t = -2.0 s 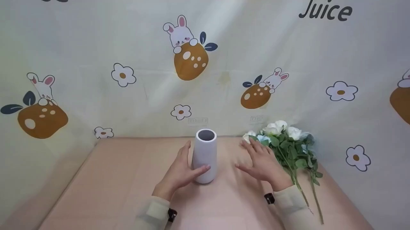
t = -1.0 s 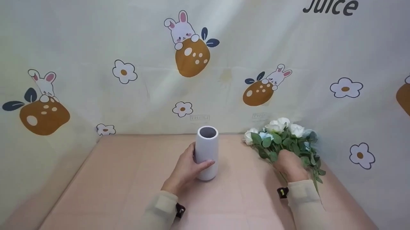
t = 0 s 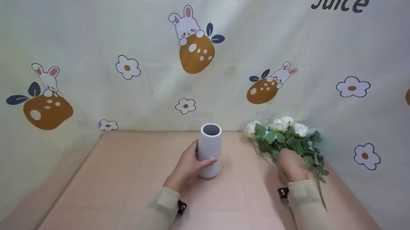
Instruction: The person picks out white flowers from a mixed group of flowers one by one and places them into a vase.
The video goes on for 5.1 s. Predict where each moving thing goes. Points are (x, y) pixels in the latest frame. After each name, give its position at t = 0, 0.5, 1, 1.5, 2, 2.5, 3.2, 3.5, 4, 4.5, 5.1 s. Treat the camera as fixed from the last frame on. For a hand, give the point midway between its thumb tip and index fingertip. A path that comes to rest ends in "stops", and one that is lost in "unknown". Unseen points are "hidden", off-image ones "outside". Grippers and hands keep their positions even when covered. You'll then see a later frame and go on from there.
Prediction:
large open white rose: (261, 137) (258, 130) (258, 118) (259, 111) (260, 107) (263, 103) (253, 93) (265, 93) (305, 120) (295, 111) (252, 113)
right hand: (280, 167) (273, 158) (269, 144) (268, 138) (267, 135) (266, 132) (252, 123) (251, 120) (252, 118) (240, 123) (222, 132)

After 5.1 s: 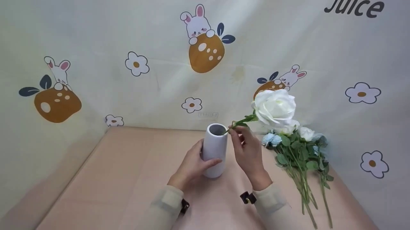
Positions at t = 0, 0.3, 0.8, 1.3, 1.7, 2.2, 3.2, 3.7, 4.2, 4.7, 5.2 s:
large open white rose: (259, 115) (230, 108) (213, 113) stops
right hand: (228, 132) (221, 137) (221, 137) (224, 136) (226, 135) (239, 138) (278, 148) (293, 161) (292, 168) stops

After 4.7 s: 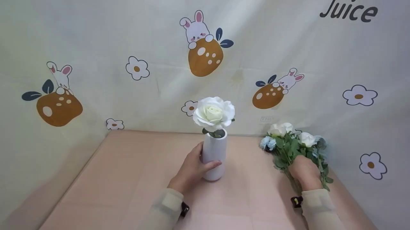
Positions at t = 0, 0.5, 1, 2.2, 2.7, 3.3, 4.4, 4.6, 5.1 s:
small cream-white rose: (281, 137) (285, 137) (280, 131) (279, 122) (277, 121) (276, 120) (269, 119) (268, 117) (258, 108)
right hand: (292, 170) (292, 168) (289, 157) (281, 148) (278, 147) (275, 146) (267, 144) (267, 142) (257, 135)

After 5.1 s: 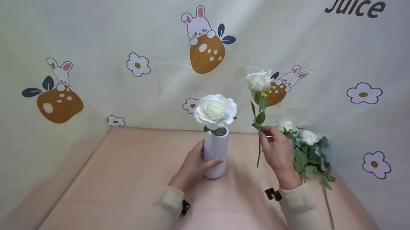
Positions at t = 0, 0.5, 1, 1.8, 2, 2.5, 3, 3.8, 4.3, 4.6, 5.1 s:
small cream-white rose: (261, 106) (253, 97) (251, 90) (292, 98) (286, 99) (265, 101) (250, 97) (246, 104) (237, 102) (239, 103) (241, 102)
right hand: (259, 133) (250, 127) (245, 122) (256, 116) (250, 118) (236, 122) (229, 126) (230, 125) (222, 132) (227, 130) (233, 128)

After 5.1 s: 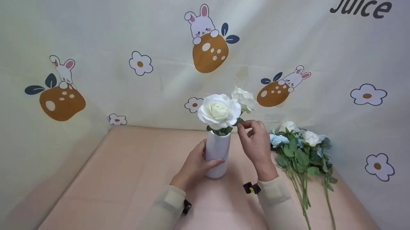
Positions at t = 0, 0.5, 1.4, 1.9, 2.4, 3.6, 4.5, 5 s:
white rose with broad leaves: (288, 127) (288, 127) (288, 127) (290, 130) hidden (289, 126) (290, 115) (290, 110)
right hand: (236, 128) (242, 129) (286, 147) (296, 169) unknown

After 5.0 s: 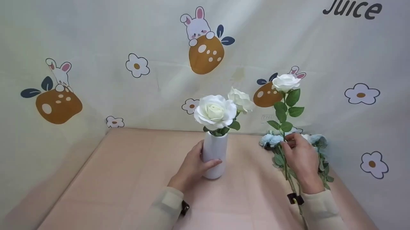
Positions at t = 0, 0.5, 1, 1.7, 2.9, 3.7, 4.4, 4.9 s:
white rose with broad leaves: (285, 110) (284, 106) (283, 104) (275, 95) (293, 88) (255, 94) (247, 105) (247, 104)
right hand: (281, 143) (279, 140) (277, 138) (270, 129) (253, 120) (230, 127) stops

